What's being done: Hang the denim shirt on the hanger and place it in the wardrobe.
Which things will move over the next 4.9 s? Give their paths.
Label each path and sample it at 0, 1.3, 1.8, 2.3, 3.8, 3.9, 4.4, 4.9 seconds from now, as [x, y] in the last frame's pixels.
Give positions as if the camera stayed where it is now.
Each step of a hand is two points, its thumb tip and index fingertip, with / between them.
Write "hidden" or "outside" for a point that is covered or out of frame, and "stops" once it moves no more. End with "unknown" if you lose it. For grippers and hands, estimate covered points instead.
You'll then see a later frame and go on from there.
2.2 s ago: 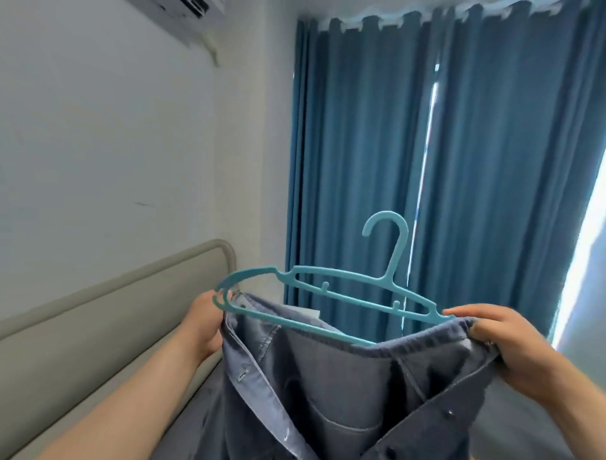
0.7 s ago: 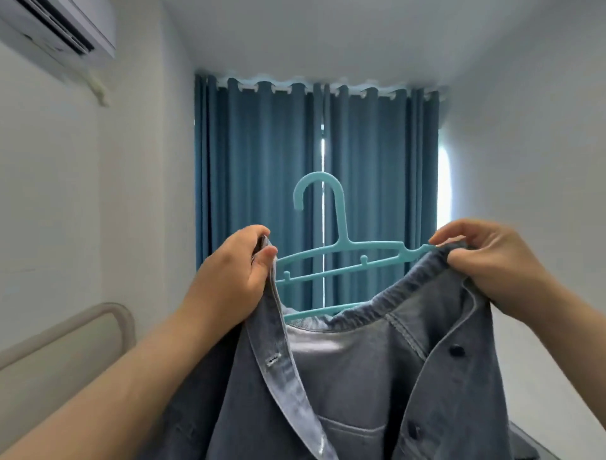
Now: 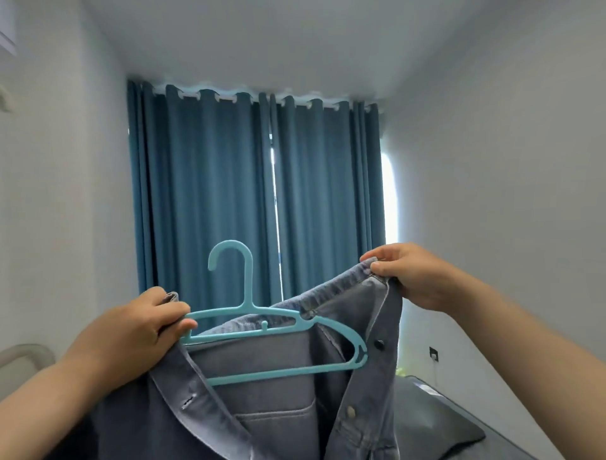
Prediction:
blue denim shirt: [275, 403] [320, 459] outside outside outside outside outside outside
light blue plastic hanger: [251, 324] [314, 351] [359, 383] [405, 367] outside outside outside outside
left hand: [190, 316]/[182, 325] [206, 391]/[196, 379] [277, 327]/[267, 341] [342, 364]/[333, 353] outside outside outside outside
right hand: [370, 268]/[359, 266] [375, 346]/[363, 343] [421, 377]/[421, 386] [462, 375]/[452, 372] outside outside outside outside

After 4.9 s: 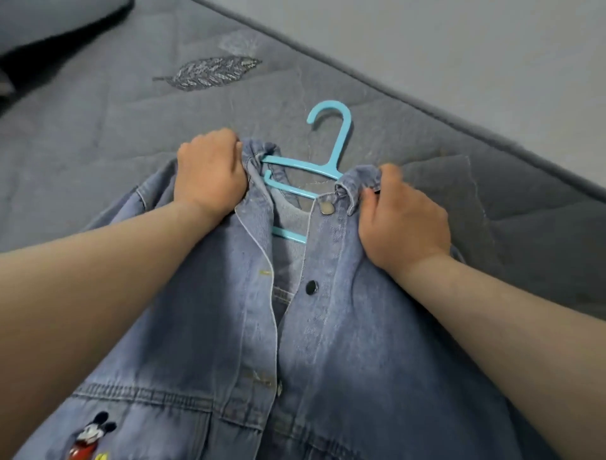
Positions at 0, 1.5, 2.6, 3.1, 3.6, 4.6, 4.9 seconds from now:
blue denim shirt: [284, 341] [258, 373] [260, 366] [253, 373] [252, 368] [253, 373] [258, 373]
left hand: [237, 144]/[230, 156] [241, 387]/[231, 402] [268, 393]/[262, 411] [267, 407]/[252, 423] [266, 424]/[254, 432] [265, 407]/[260, 414] [268, 407]/[258, 413]
right hand: [368, 186]/[381, 177] [266, 390]/[263, 380] [283, 394]/[269, 419] [263, 405]/[265, 422] [279, 397]/[271, 397] [268, 422]/[264, 422] [268, 390]/[269, 434]

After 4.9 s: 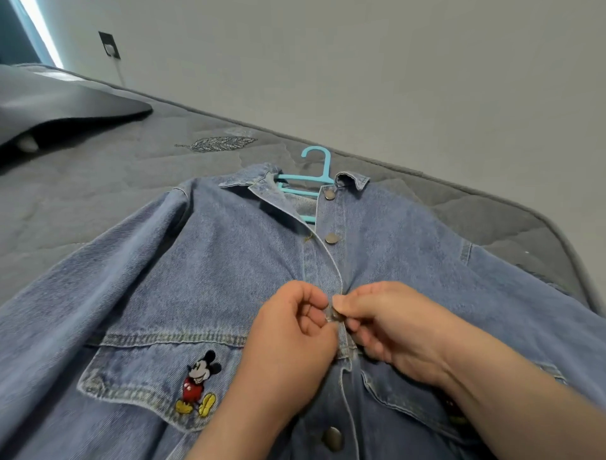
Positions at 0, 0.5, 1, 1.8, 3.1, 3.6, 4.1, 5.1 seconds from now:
blue denim shirt: [322, 280] [324, 291] [327, 219] [326, 220] [326, 215] [327, 216] [323, 213] [321, 218]
left hand: [329, 323]/[330, 308] [327, 226]/[298, 236] [341, 226]/[328, 212] [351, 236]/[343, 215] [346, 237]/[339, 214] [344, 229]/[336, 223] [335, 244]/[340, 219] [332, 245]/[321, 241]
right hand: [328, 304]/[344, 318] [330, 253]/[329, 252] [323, 243]/[324, 235] [325, 238]/[326, 229] [331, 228]/[329, 227] [334, 242]/[328, 219] [336, 253]/[321, 242] [330, 234]/[326, 228]

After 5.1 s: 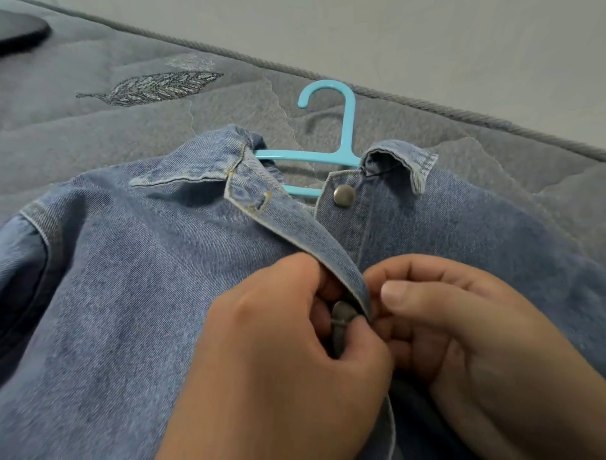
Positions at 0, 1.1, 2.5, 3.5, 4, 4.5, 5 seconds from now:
blue denim shirt: [341, 275] [346, 260] [330, 279] [351, 236] [356, 237] [361, 245] [386, 258]
left hand: [370, 339]/[342, 321] [391, 349]/[388, 266] [298, 247]/[269, 141] [356, 159]/[357, 142] [350, 191]/[369, 149] [378, 186]/[360, 162] [377, 208]/[371, 169]
right hand: [369, 350]/[357, 318] [352, 369]/[349, 309] [320, 205]/[304, 206] [342, 209]/[336, 182] [338, 195]/[343, 165] [337, 190]/[339, 169] [354, 178]/[355, 186]

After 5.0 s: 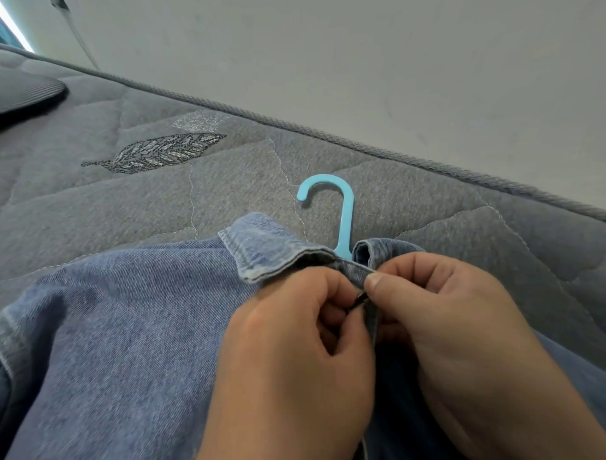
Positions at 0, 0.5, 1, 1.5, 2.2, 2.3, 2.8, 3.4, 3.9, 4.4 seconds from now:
blue denim shirt: [388, 408] [382, 402] [334, 402] [354, 398] [352, 392] [344, 394] [321, 399] hidden hidden hidden
light blue plastic hanger: [343, 250] [343, 250] [343, 250] [343, 250] [343, 250] [343, 250] [333, 267] [417, 204] hidden hidden
left hand: [379, 327]/[372, 283] [388, 324]/[382, 276] [337, 294]/[347, 307] [355, 276]/[332, 276] [333, 297]/[330, 277] [322, 282]/[332, 269] [301, 289]/[246, 223] unknown
right hand: [351, 292]/[353, 302] [342, 336]/[358, 291] [347, 335]/[343, 288] [367, 301]/[352, 288] [409, 305]/[371, 307] [374, 286]/[377, 288] [347, 281]/[353, 267] [427, 257]/[527, 245] unknown

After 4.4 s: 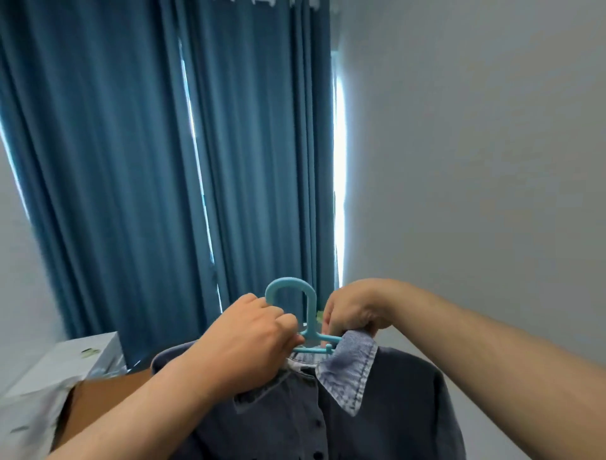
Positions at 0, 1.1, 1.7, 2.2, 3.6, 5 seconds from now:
blue denim shirt: [317, 417] outside hidden hidden hidden hidden
light blue plastic hanger: [311, 338] outside hidden hidden hidden hidden
left hand: [301, 334]/[276, 341] outside unknown
right hand: [330, 345]/[327, 344] outside unknown

